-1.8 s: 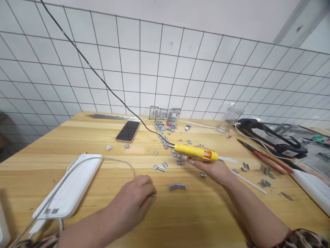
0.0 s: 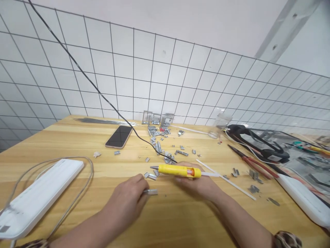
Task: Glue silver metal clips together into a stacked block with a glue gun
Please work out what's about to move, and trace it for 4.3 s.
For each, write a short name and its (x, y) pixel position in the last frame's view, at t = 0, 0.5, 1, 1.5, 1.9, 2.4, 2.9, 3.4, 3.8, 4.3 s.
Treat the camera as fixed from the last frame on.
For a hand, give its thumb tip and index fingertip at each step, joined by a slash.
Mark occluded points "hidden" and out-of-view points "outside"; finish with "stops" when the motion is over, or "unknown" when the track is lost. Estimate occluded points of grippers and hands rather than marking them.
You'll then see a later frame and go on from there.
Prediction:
yellow hot glue gun: (179, 171) (167, 172) (169, 187) (168, 190) (170, 190) (169, 193) (170, 188) (178, 171) stops
silver metal clip: (153, 192) (153, 192) (153, 192) (153, 192) (153, 192) (153, 192) (153, 192) (144, 188) (134, 175) (140, 182)
silver metal clip: (146, 192) (132, 199) (132, 195) (132, 196) (132, 197) (129, 197) (129, 196) (121, 198) stops
left hand: (146, 191)/(147, 197) (133, 202)/(137, 203) (131, 199)/(136, 202) (134, 199)/(141, 200) (133, 203)/(139, 204) (131, 201)/(134, 206) (130, 202)/(135, 203) (137, 190)/(138, 193) (129, 173)/(131, 183) (137, 180)/(136, 195)
right hand: (175, 178)/(173, 173) (164, 181)/(162, 178) (167, 195)/(159, 187) (165, 197)/(159, 190) (166, 197)/(161, 192) (165, 199)/(161, 195) (164, 196)/(162, 191) (171, 178)/(172, 174) (170, 177)/(172, 174) (165, 176)/(167, 175)

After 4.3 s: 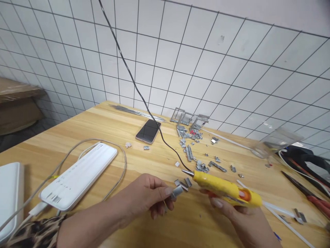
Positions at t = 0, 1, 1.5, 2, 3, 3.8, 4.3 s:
yellow hot glue gun: (226, 189) (222, 174) (215, 182) (209, 189) (211, 189) stops
silver metal clip: (177, 191) (176, 190) (163, 170) stops
left hand: (178, 189)/(173, 206) (184, 200)/(181, 206) (171, 174)/(171, 177) (170, 171)/(166, 172) (169, 177)/(165, 170) stops
right hand: (210, 194)/(208, 190) (202, 177)/(200, 173) unknown

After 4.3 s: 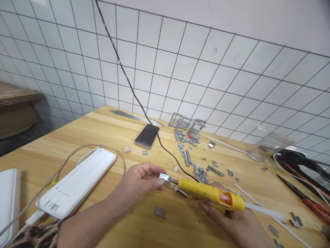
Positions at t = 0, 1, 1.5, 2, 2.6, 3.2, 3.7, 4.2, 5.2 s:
yellow hot glue gun: (210, 194) (217, 193) (211, 192) stops
right hand: (200, 200)/(200, 200) (202, 196)/(199, 194) (199, 198)/(196, 194) (199, 198)/(195, 193) (199, 199)/(194, 196) (202, 199)/(198, 197) (200, 201)/(195, 198) (201, 198)/(197, 197) (201, 200)/(198, 199)

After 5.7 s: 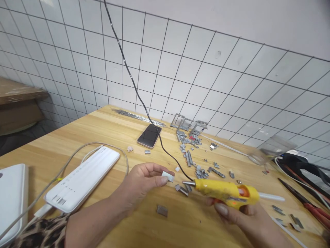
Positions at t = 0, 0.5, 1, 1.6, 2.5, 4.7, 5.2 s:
yellow hot glue gun: (226, 192) (237, 186) (237, 188) (218, 207) (208, 216) hidden hidden
silver metal clip: (168, 176) (178, 201) (181, 220) (176, 215) hidden hidden hidden
left hand: (171, 179)/(170, 175) (178, 205)/(181, 205) (176, 221)/(181, 220) (163, 222)/(168, 219) (162, 215)/(165, 220) stops
right hand: (214, 199)/(209, 198) (225, 195)/(219, 193) (226, 197)/(219, 194) (217, 219)/(209, 213) (206, 222)/(204, 222) unknown

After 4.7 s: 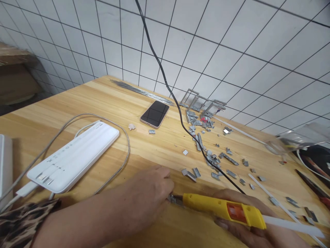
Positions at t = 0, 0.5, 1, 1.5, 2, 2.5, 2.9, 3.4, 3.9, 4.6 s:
yellow hot glue gun: hidden hidden hidden (230, 206) (279, 170) (214, 166) (196, 148) (192, 145) (197, 146) (197, 146)
left hand: (165, 198)/(168, 206) (163, 199)/(168, 206) (165, 199)/(171, 205) (163, 197)/(167, 207) (160, 194)/(166, 204) (162, 194)/(166, 203) (163, 194)/(165, 202) (161, 194)/(165, 202) (160, 192)/(165, 200) (164, 191)/(167, 198)

